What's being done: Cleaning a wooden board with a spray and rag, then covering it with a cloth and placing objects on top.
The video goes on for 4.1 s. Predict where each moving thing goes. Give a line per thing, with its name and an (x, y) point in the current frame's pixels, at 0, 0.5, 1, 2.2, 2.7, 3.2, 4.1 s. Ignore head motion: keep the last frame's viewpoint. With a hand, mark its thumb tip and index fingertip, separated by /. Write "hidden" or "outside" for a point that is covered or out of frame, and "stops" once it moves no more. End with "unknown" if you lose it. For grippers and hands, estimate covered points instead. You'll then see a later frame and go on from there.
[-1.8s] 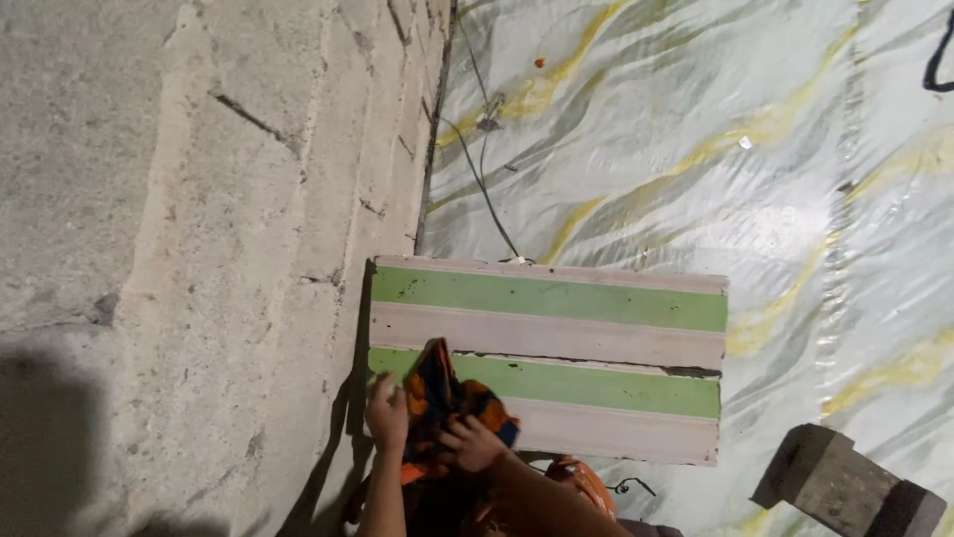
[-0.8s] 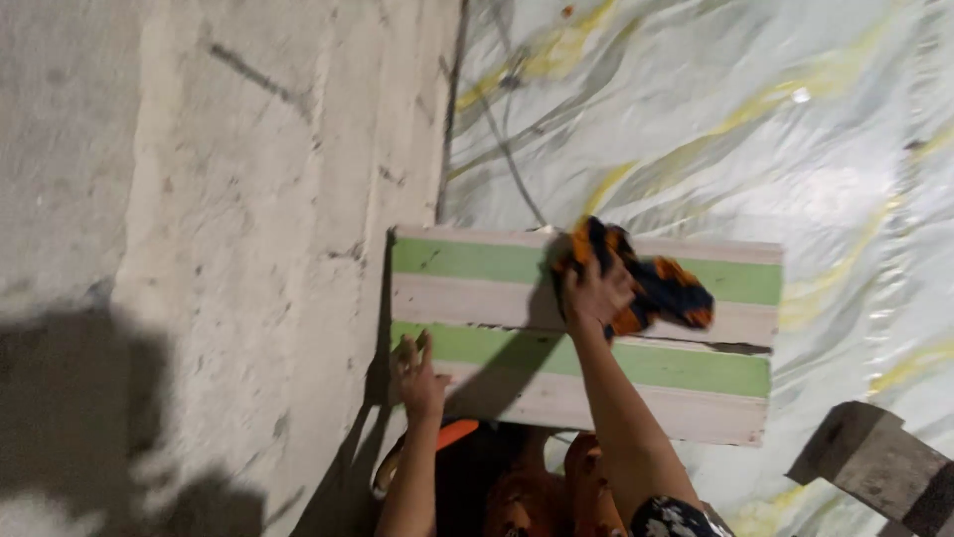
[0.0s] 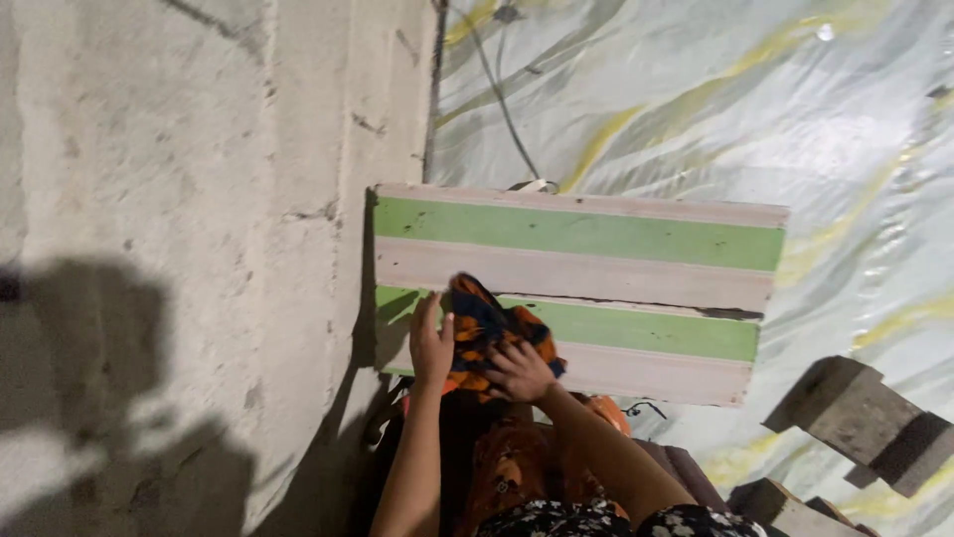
orange and navy rag: (496, 336) (749, 332) (657, 269) (809, 184) (776, 254) (609, 255) (778, 307)
left hand: (449, 311)/(436, 289) (498, 302)/(459, 248) (495, 300)/(451, 242) (509, 297)/(462, 239) (507, 292)/(465, 235) (509, 296)/(461, 239) (505, 295)/(455, 239)
right hand: (487, 392)/(482, 370) (693, 341)/(721, 324) (587, 257)/(610, 248) (767, 195)/(797, 176) (736, 240)/(781, 233) (547, 263)/(564, 247) (730, 308)/(777, 287)

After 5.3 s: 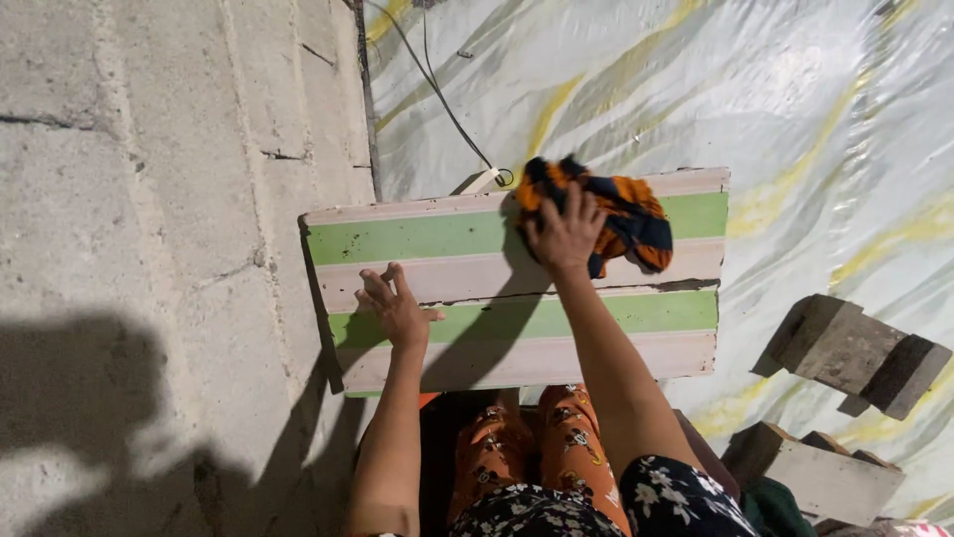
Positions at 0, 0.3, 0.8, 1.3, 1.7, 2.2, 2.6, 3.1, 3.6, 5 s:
orange and navy rag: (596, 213) (559, 271) (551, 297) (524, 212) (502, 257) (515, 315) (461, 212) (408, 301) (424, 300) (474, 365)
left hand: (440, 314)/(392, 263) (442, 315)/(393, 262) (443, 314)/(393, 260) (437, 312)/(396, 259) (436, 316)/(400, 260) (403, 313)/(411, 262) (391, 314)/(398, 272) (347, 346)/(316, 331) (336, 388)/(311, 370) (405, 376)/(372, 362)
right hand: (533, 218)/(550, 198) (504, 316)/(511, 296) (536, 355)/(524, 340) (470, 222)/(487, 206) (451, 286)/(459, 267) (519, 368)/(495, 360) (425, 250)/(424, 222) (384, 355)/(380, 332) (433, 337)/(413, 323) (490, 406)/(474, 403)

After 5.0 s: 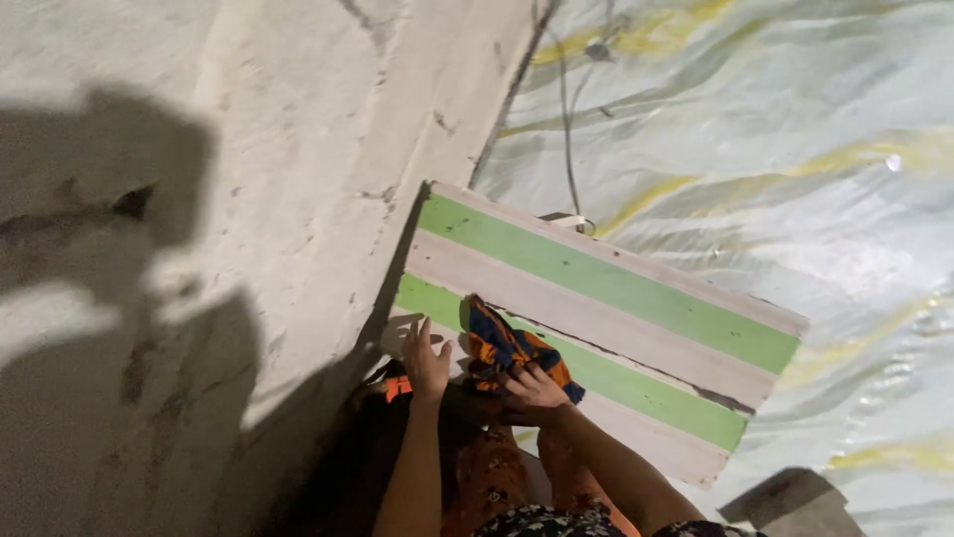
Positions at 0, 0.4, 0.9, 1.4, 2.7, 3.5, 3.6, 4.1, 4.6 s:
orange and navy rag: (514, 355) (642, 390) (660, 449) (505, 337) (756, 377) (501, 242) (486, 229) (601, 210) (804, 275)
left hand: (451, 337)/(427, 312) (503, 346)/(482, 298) (418, 336)/(402, 300) (398, 318)/(398, 290) (483, 319)/(440, 264) (444, 301)/(431, 264) (454, 309)/(429, 267) (448, 296)/(436, 247) (567, 288)/(530, 228)
right hand: (515, 398)/(502, 389) (605, 421)/(623, 407) (638, 416)/(656, 433) (443, 338)/(458, 319) (747, 337)/(769, 348) (448, 277)/(445, 257) (439, 260)/(429, 241) (553, 213)/(562, 196) (751, 264)/(769, 259)

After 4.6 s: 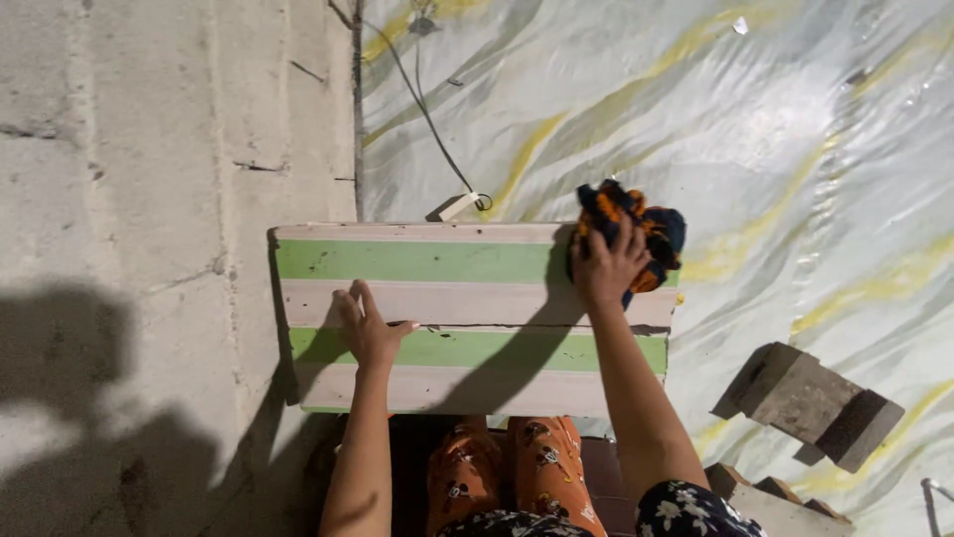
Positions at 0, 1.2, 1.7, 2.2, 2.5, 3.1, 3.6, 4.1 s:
orange and navy rag: (629, 236) (354, 268) (338, 254) (515, 275) (601, 291) (552, 370) (427, 380) (603, 390)
left hand: (417, 323)/(356, 280) (316, 330)/(284, 301) (316, 336)/(286, 306) (387, 348)/(345, 307) (421, 348)/(392, 295) (423, 339)/(391, 285) (419, 336)/(384, 283) (432, 345)/(416, 296)
right hand: (578, 240)/(592, 231) (310, 322)/(303, 302) (314, 290)/(305, 269) (475, 296)/(483, 277) (558, 303)/(574, 286) (485, 372)/(500, 357) (390, 433)/(379, 424) (572, 392)/(570, 375)

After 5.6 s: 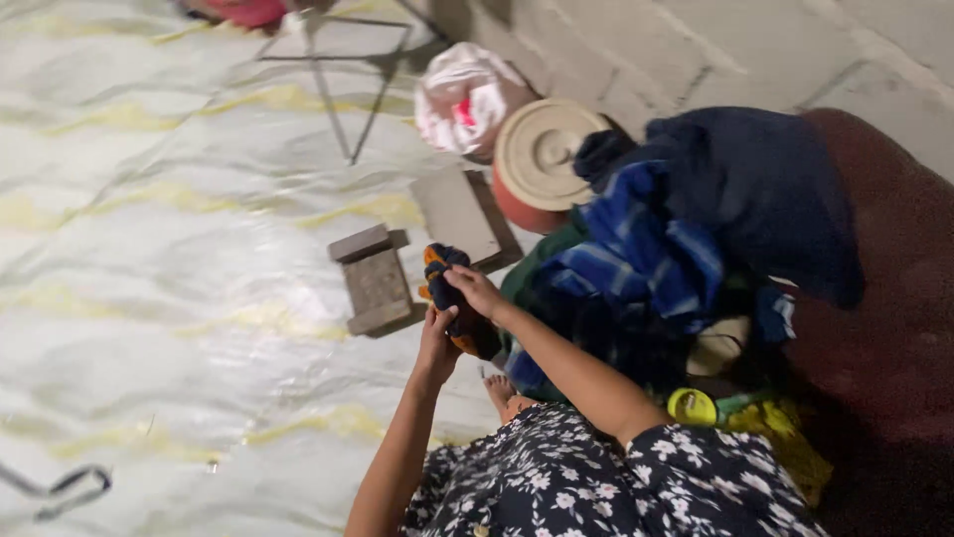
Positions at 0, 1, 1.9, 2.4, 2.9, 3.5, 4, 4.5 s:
orange and navy rag: (455, 298) (596, 218) (596, 218) hidden hidden hidden hidden hidden
blue plaid cloth: (634, 261) (599, 363) outside outside (108, 473) (153, 420) (148, 447) (125, 461)
left hand: (450, 307)/(450, 298) (597, 322)/(635, 306) outside/(471, 529) outside (105, 423)/(108, 420) (155, 359)/(142, 375) (141, 405)/(163, 391) (123, 403)/(135, 394)
right hand: (444, 275)/(435, 279) (622, 391)/(623, 399) outside/(349, 530) outside (108, 470)/(117, 441) (132, 416)/(129, 391) (161, 411)/(166, 394) (137, 444)/(147, 420)

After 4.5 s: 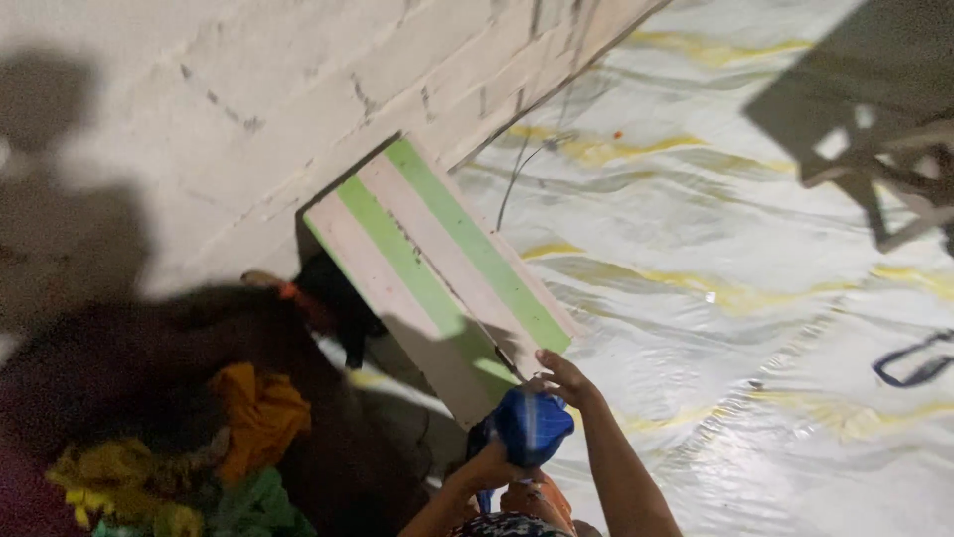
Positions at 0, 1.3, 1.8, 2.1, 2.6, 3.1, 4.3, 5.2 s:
blue plaid cloth: (526, 427) outside outside outside outside outside (647, 423) (715, 365)
left hand: (546, 479)/(544, 460) (619, 323)/(628, 319) (715, 499)/(774, 467) outside outside (616, 455)/(626, 452) (508, 421)/(519, 395) (537, 386)/(554, 380)
right hand: (537, 352)/(540, 351) outside outside outside outside/(758, 524) outside outside outside

